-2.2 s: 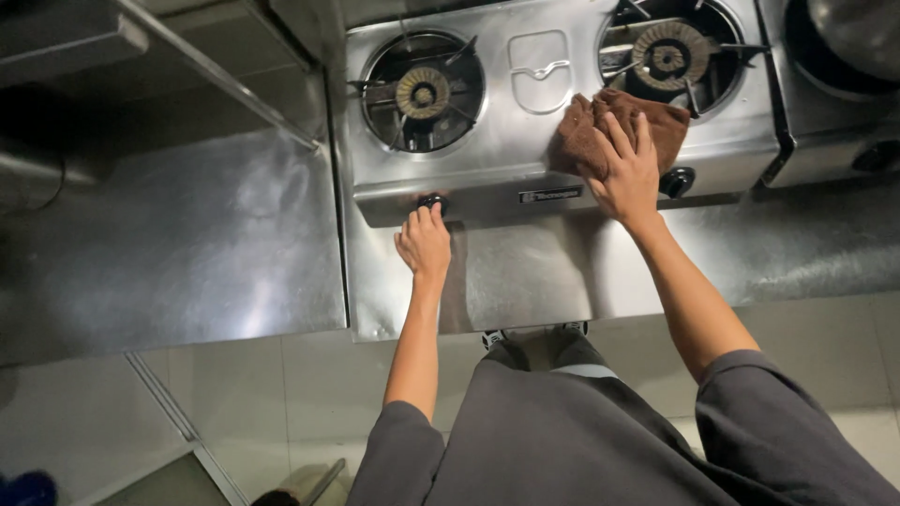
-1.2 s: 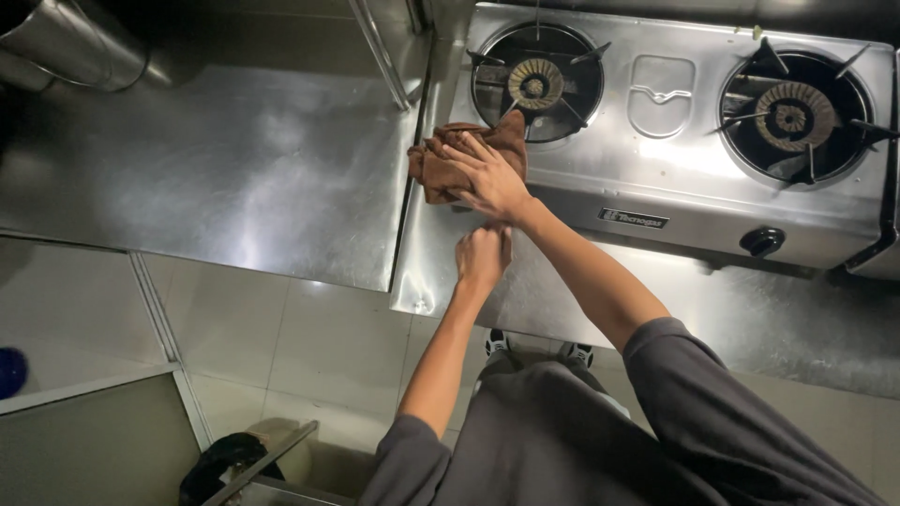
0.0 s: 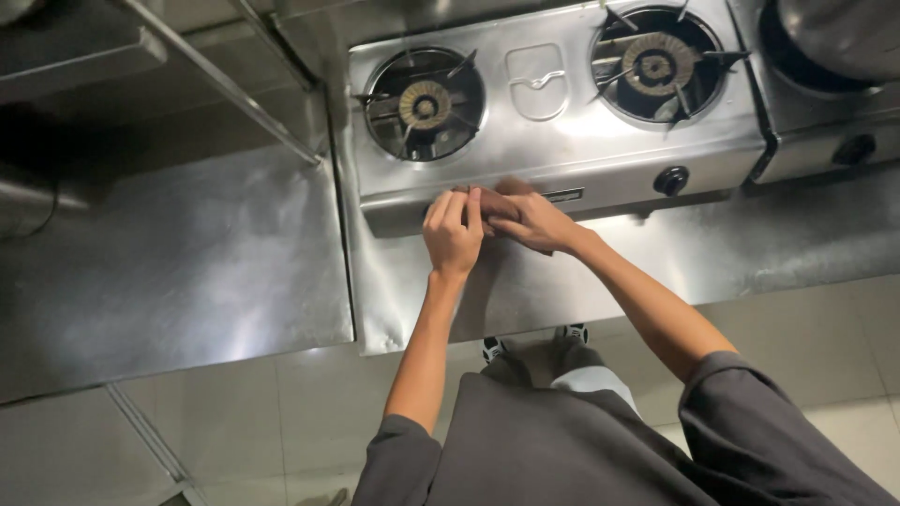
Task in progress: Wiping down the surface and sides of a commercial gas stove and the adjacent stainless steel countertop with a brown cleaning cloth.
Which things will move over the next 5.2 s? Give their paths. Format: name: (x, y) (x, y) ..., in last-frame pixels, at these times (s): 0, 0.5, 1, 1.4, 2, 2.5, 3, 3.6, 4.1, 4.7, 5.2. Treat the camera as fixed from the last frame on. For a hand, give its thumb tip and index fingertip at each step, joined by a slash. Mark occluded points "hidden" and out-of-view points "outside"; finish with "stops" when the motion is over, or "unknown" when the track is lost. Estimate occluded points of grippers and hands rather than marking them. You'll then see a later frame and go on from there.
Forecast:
brown cleaning cloth: (489, 205) (505, 93) (493, 100) (522, 143) (576, 151) (658, 215) (667, 208) (658, 198) (673, 195) stops
left hand: (477, 192)/(471, 203) (479, 153)/(473, 142) (473, 164)/(471, 156) (472, 177)/(469, 168) (466, 201)/(462, 192) (455, 197)/(443, 192) (442, 183)/(430, 192) (460, 186)/(449, 193) (446, 172)/(436, 184) (449, 171)/(439, 181) (452, 167)/(437, 179)
right hand: (500, 225)/(487, 196) (485, 148)/(484, 103) (486, 137)/(469, 110) (519, 192)/(500, 163) (594, 189)/(571, 168) (660, 160)/(679, 178) (666, 156)/(684, 158) (654, 145)/(668, 151) (672, 142)/(686, 149) stops

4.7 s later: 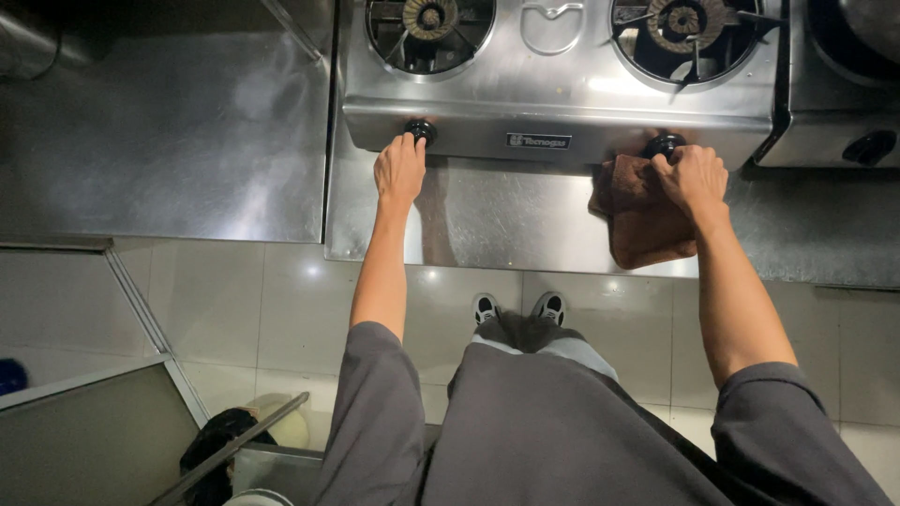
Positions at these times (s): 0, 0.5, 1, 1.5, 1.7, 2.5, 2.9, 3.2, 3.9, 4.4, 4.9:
brown cleaning cloth: (648, 211) (651, 214) (678, 215) (693, 215) (692, 219) (688, 182) (590, 96) (593, 100) (580, 91) (577, 177) (544, 155)
stainless steel two-burner gas stove: (550, 60) (550, 60) (557, 58) (570, 55) (573, 54) (563, 50) stops
left hand: (423, 140)/(411, 148) (425, 135)/(409, 146) (352, 121)/(350, 123) (361, 128)/(357, 130) (363, 136)/(351, 135) (438, 155)/(431, 167) (452, 161)/(449, 150) (417, 174)/(415, 169) (441, 171)/(438, 177) (489, 160)/(481, 164) (498, 169)/(495, 152)
right hand: (657, 155)/(672, 162) (652, 159)/(672, 164) (716, 159)/(750, 142) (735, 162)/(764, 145) (736, 166)/(766, 146) (748, 121)/(751, 115) (565, 127)/(577, 89) (542, 139)/(548, 91) (541, 119)/(549, 75) (560, 184)/(559, 160) (526, 176)/(521, 138)

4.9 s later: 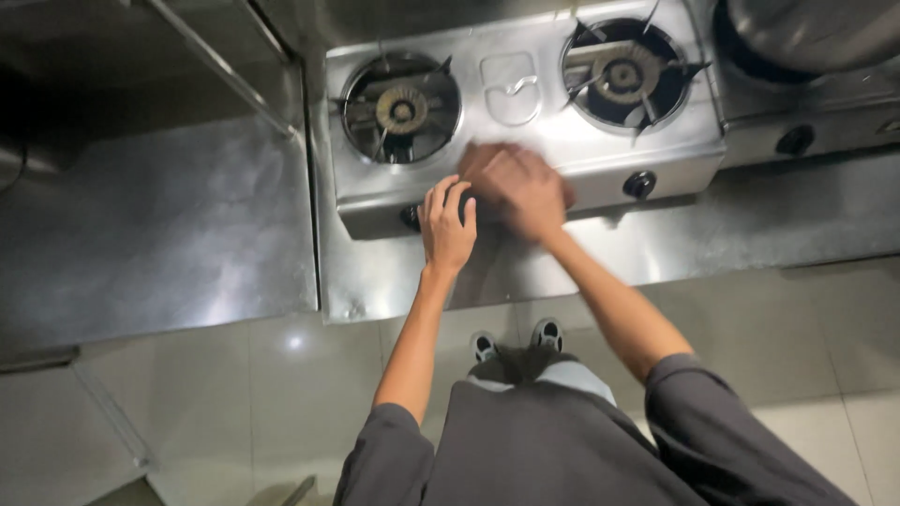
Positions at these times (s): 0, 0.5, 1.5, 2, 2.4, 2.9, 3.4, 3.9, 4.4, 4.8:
brown cleaning cloth: (512, 180) (505, 131) (480, 123) (480, 86) (474, 51) (437, 70) (424, 58) (393, 68) (336, 68) (320, 36)
left hand: (472, 200)/(467, 185) (465, 170)/(457, 155) (468, 189)/(469, 179) (479, 188)/(482, 175) (478, 188)/(483, 174) (480, 190)/(484, 183) (478, 178)/(485, 165) (476, 185)/(482, 174) (516, 187)/(511, 183) (467, 189)/(468, 169)
right hand: (499, 201)/(488, 168) (490, 167)/(504, 113) (453, 151)/(452, 105) (453, 102)/(451, 60) (473, 49)/(466, 13) (425, 68)/(401, 69) (420, 59)/(404, 52) (386, 66)/(364, 68) (335, 81)/(308, 86) (345, 58)/(311, 35)

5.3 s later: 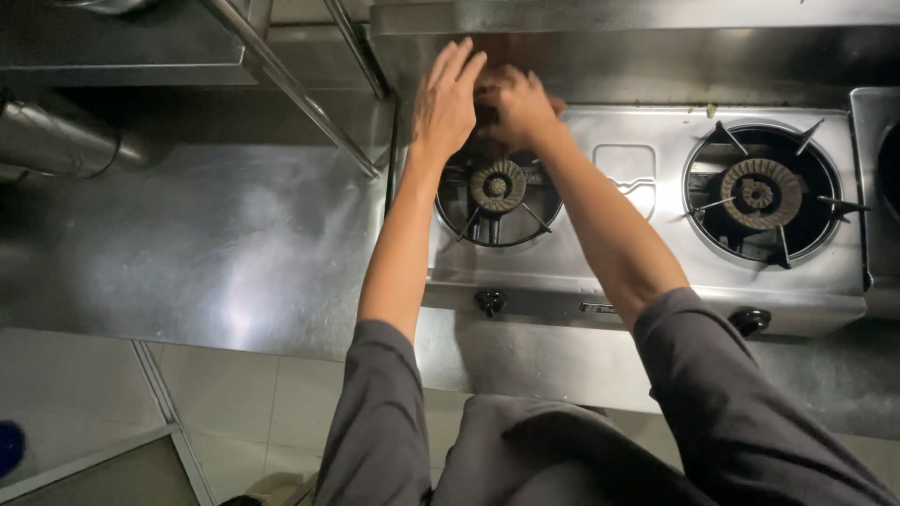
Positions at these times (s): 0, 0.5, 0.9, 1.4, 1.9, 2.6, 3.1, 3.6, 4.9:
brown cleaning cloth: (495, 107) (480, 114) (441, 121) (406, 207) (395, 249) (436, 290) (639, 265) (611, 244) (639, 91)
left hand: (459, 81)/(471, 51) (487, 94)/(485, 87) (428, 126)/(424, 131) (391, 231)/(392, 221) (398, 288)/(380, 263) (433, 328)/(440, 306) (651, 311)/(659, 277) (586, 281)/(614, 260) (623, 96)/(639, 76)
right hand: (493, 124)/(486, 83) (497, 108)/(491, 79) (434, 131)/(434, 117) (397, 216)/(398, 205) (390, 269)/(388, 244) (458, 320)/(456, 306) (674, 285)/(675, 278) (601, 298)/(619, 243) (653, 100)/(651, 59)

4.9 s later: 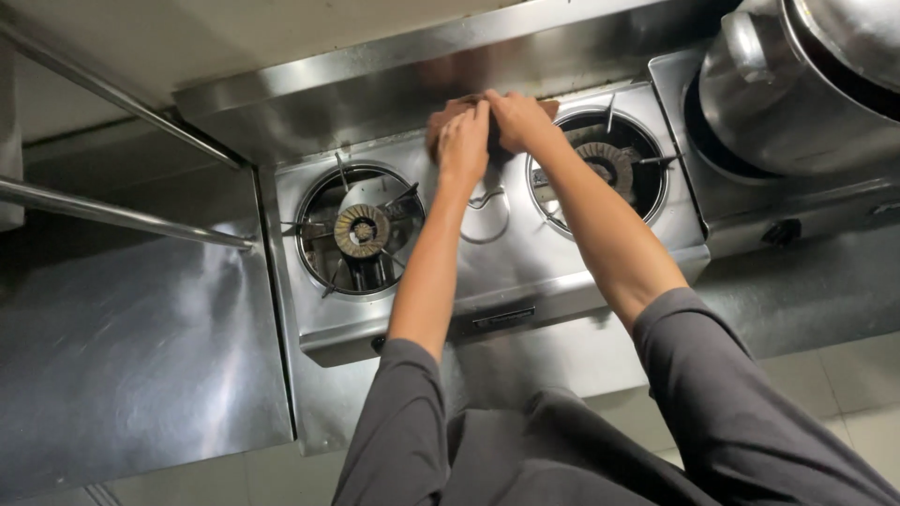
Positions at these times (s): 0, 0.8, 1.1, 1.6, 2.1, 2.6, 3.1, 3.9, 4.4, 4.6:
brown cleaning cloth: (487, 126) (450, 132) (485, 136) (485, 235) (428, 195) (457, 253) (451, 234) (464, 325) (427, 192) (443, 236)
left hand: (474, 135)/(480, 115) (450, 155)/(461, 117) (474, 176)/(480, 140) (488, 276)/(480, 245) (407, 212)/(409, 167) (443, 291)/(450, 267) (423, 248)/(431, 217) (443, 358)/(449, 340) (409, 224)/(423, 177) (425, 282)/(438, 248)
right hand: (504, 130)/(488, 96) (482, 162)/(480, 117) (499, 145)/(497, 115) (508, 264)/(488, 225) (449, 201)/(435, 176) (488, 289)/(463, 252) (473, 242)/(442, 218) (496, 349)/(457, 316) (469, 209)/(446, 176) (472, 259)/(454, 231)

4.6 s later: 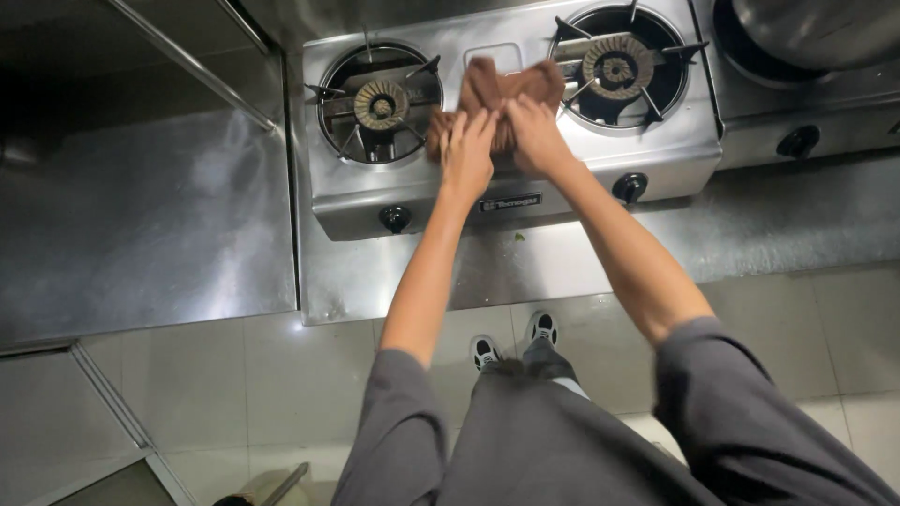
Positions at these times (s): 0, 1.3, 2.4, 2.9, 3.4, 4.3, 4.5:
brown cleaning cloth: (496, 107) (510, 141) (493, 157) (596, 166) (634, 111) (667, 126) (625, 149)
left hand: (476, 150)/(492, 114) (470, 196)/(470, 175) (494, 204)/(485, 162) (595, 202)/(603, 172) (618, 142)/(629, 106) (649, 153)/(659, 130) (601, 186)/(614, 152)
right hand: (520, 137)/(506, 105) (523, 188)/(519, 172) (508, 189)/(488, 159) (641, 186)/(613, 169) (638, 158)/(643, 109) (682, 168)/(673, 127) (634, 182)/(620, 151)

